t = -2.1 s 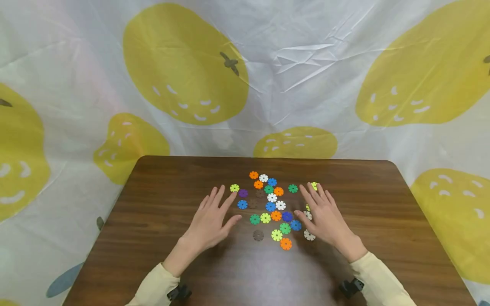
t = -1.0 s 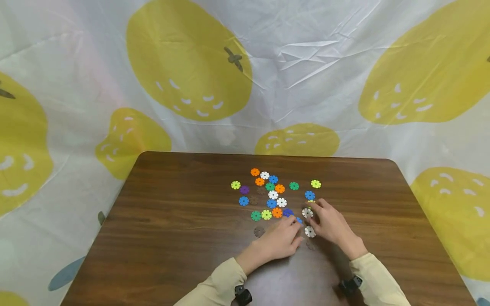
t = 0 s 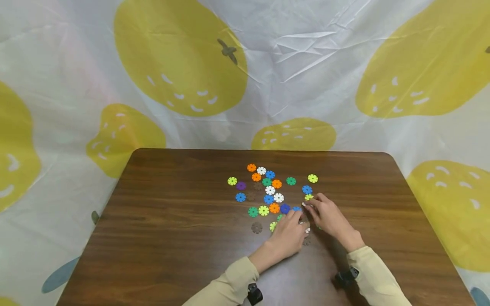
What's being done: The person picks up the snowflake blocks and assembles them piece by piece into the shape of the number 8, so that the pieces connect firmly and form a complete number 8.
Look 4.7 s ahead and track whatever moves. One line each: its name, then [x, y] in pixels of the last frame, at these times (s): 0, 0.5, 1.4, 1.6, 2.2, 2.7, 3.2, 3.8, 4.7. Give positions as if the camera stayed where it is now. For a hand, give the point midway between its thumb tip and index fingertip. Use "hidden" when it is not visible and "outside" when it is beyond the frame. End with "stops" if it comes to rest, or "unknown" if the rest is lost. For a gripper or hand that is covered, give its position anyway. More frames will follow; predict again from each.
white snowflake block: [308, 229] [299, 230] [278, 212] [272, 210] [263, 213] [260, 213] [257, 216] [250, 216] [237, 213]
white snowflake block: [305, 206] [306, 206] [295, 210] [289, 212] [273, 214] [268, 214] [263, 215] [256, 215] [246, 213]
left hand: [307, 225] [300, 227] [279, 204] [273, 202] [265, 204] [262, 204] [259, 207] [253, 208] [241, 206]
right hand: [305, 203] [309, 201] [298, 206] [291, 209] [276, 212] [271, 213] [267, 214] [260, 214] [258, 226]

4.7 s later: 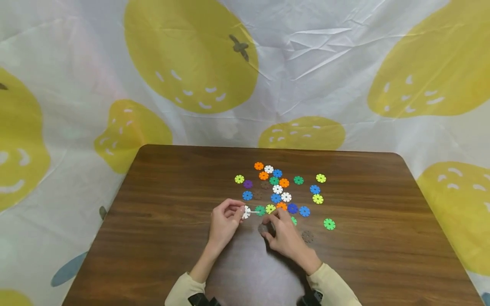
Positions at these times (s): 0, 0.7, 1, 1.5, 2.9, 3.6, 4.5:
white snowflake block: [245, 212] [240, 211] [241, 211] [243, 213] [242, 205] [240, 202] [246, 201]
white snowflake block: [254, 212] [249, 212] [249, 212] [251, 215] [247, 214] [243, 212] [250, 211]
brown snowflake block: [263, 229] [259, 216] [258, 216] [260, 218] [252, 221] [249, 219] [253, 219]
yellow snowflake block: [281, 226] [281, 226] [281, 226] [281, 226] [281, 226] [281, 226] [265, 221]
left hand: [248, 204] [244, 204] [244, 203] [247, 205] [252, 214] [248, 213] [252, 212]
right hand: [265, 225] [263, 212] [264, 211] [264, 212] [267, 217] [282, 223] [267, 219]

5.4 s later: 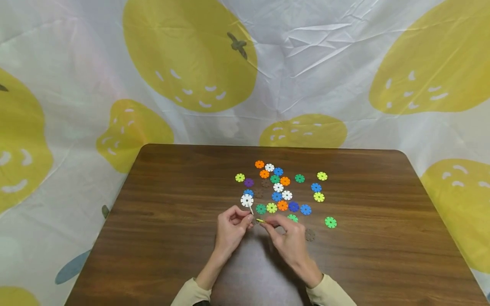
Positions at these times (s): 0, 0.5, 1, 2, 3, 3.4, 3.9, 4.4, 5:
white snowflake block: [247, 201] [245, 200] [241, 198] [239, 195] [243, 195] [251, 200] [255, 196] [256, 194] [253, 190]
white snowflake block: [251, 210] [248, 210] [245, 207] [241, 205] [244, 205] [249, 209] [251, 205] [252, 203] [248, 200]
brown snowflake block: [253, 218] [250, 219] [247, 215] [245, 212] [247, 213] [250, 217] [250, 212] [250, 211] [245, 207]
yellow snowflake block: [260, 221] [257, 223] [254, 220] [251, 218] [251, 220] [253, 225] [252, 220] [251, 218] [247, 215]
yellow snowflake block: [272, 207] [272, 207] [272, 207] [262, 226] [257, 229] [258, 234] [257, 230] [255, 227] [252, 223]
left hand: [254, 213] [250, 212] [247, 210] [245, 208] [246, 207] [249, 213] [250, 206] [255, 222] [253, 219]
right hand: [264, 219] [264, 221] [273, 205] [268, 222] [262, 224] [261, 226] [260, 222] [260, 221] [280, 217]

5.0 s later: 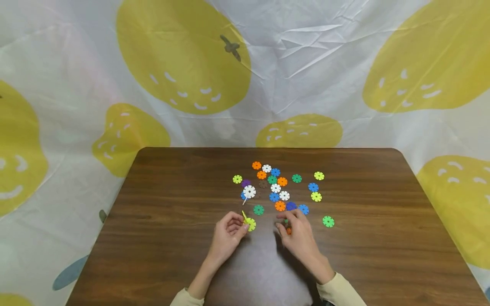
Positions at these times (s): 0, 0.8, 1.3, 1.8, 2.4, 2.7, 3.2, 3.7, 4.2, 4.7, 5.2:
white snowflake block: [250, 191] [248, 190] [247, 188] [246, 186] [246, 186] [249, 187] [248, 186] [253, 182] stops
white snowflake block: [245, 201] [244, 199] [241, 197] [243, 194] [242, 195] [244, 195] [244, 195] [247, 189] stops
brown snowflake block: [243, 208] [241, 207] [238, 205] [240, 201] [240, 201] [241, 202] [242, 202] stops
yellow snowflake block: [244, 216] [243, 214] [242, 212] [243, 208] [242, 209] [243, 209] [244, 210] [243, 204] stops
yellow snowflake block: [250, 224] [248, 223] [247, 220] [249, 217] [249, 218] [249, 220] [250, 220] [247, 214] stops
green snowflake block: [287, 223] [286, 221] [281, 219] [267, 216] [257, 221] [255, 224] stops
orange snowflake block: [289, 230] [289, 230] [289, 230] [289, 230] [289, 230] [289, 230] [289, 230] [289, 230] [289, 230] [287, 232] [276, 229]
left hand: [250, 220] [248, 219] [247, 216] [249, 213] [248, 215] [248, 217] [249, 217] [246, 210] stops
right hand: [278, 218] [289, 217] [285, 215] [271, 213] [261, 217] [260, 220] [260, 220] [261, 220] [291, 224] [288, 230] [281, 225]

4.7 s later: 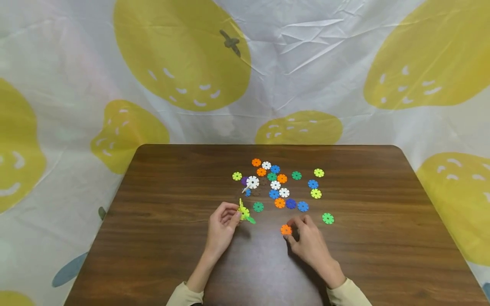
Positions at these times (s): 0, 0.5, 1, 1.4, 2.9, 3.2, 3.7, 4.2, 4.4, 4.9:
white snowflake block: [253, 182] [255, 182] [253, 180] [254, 180] [262, 182] [264, 181] [260, 180] [259, 180] stops
brown snowflake block: [241, 196] [243, 196] [242, 194] [241, 194] [246, 189] [247, 188] [243, 187] [242, 187] stops
yellow snowflake block: [241, 203] [243, 203] [242, 201] [241, 202] [245, 197] [245, 196] [242, 196] [240, 195] stops
yellow snowflake block: [244, 213] [246, 213] [245, 212] [244, 212] [244, 207] [242, 206] [240, 206] [238, 205] stops
green snowflake block: [251, 220] [253, 220] [251, 219] [252, 219] [249, 216] [248, 216] [245, 215] stops
orange snowflake block: [286, 229] [276, 226] [264, 225] [261, 226] [254, 223] [252, 222] [251, 222] stops
dark blue snowflake block: [291, 204] [291, 204] [291, 204] [291, 204] [291, 204] [291, 204] [291, 204] [291, 204] [291, 205] [281, 213]
left hand: [244, 208] [245, 208] [245, 206] [245, 207] [254, 221] [253, 219] [250, 219] stops
right hand: [288, 227] [280, 222] [266, 220] [262, 220] [258, 217] [259, 216] [283, 202] [292, 202] [292, 204] [285, 209]

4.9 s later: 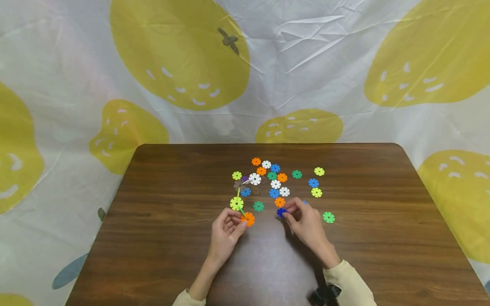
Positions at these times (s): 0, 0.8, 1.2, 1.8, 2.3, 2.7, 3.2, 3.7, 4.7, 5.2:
white snowflake block: [255, 178] [259, 177] [258, 180] [268, 177] [262, 175] [264, 175] [266, 176] [263, 173] [266, 178] [269, 181]
white snowflake block: [246, 182] [250, 180] [249, 183] [258, 180] [252, 177] [254, 176] [256, 176] [253, 175] [255, 179] [258, 182]
brown snowflake block: [239, 185] [242, 184] [241, 187] [250, 182] [243, 179] [245, 178] [246, 177] [244, 176] [248, 180] [250, 182]
yellow snowflake block: [238, 193] [242, 191] [241, 195] [248, 189] [240, 185] [241, 185] [243, 183] [241, 182] [243, 186] [245, 188]
yellow snowflake block: [237, 203] [239, 201] [239, 206] [243, 200] [236, 196] [237, 194] [237, 192] [235, 191] [237, 194] [238, 195]
green snowflake block: [242, 212] [244, 210] [244, 215] [247, 210] [240, 206] [240, 205] [239, 202] [238, 202] [239, 205] [240, 205]
orange snowflake block: [249, 219] [250, 218] [249, 221] [251, 217] [245, 214] stops
dark blue snowflake block: [282, 212] [258, 221] [258, 224] [260, 223] [253, 219] [252, 219] [249, 218] [249, 216] [249, 219] [248, 222]
light blue snowflake block: [303, 206] [303, 206] [303, 206] [303, 206] [303, 206] [303, 206] [296, 212] [267, 218] [257, 223] [255, 226]
left hand: [248, 216] [248, 215] [249, 220] [250, 215] [244, 210] [244, 208] [243, 207] [243, 207] [243, 209] [243, 212]
right hand: [286, 208] [262, 217] [262, 220] [260, 219] [288, 205] [301, 202] [295, 207] [269, 213] [260, 217] [258, 219]

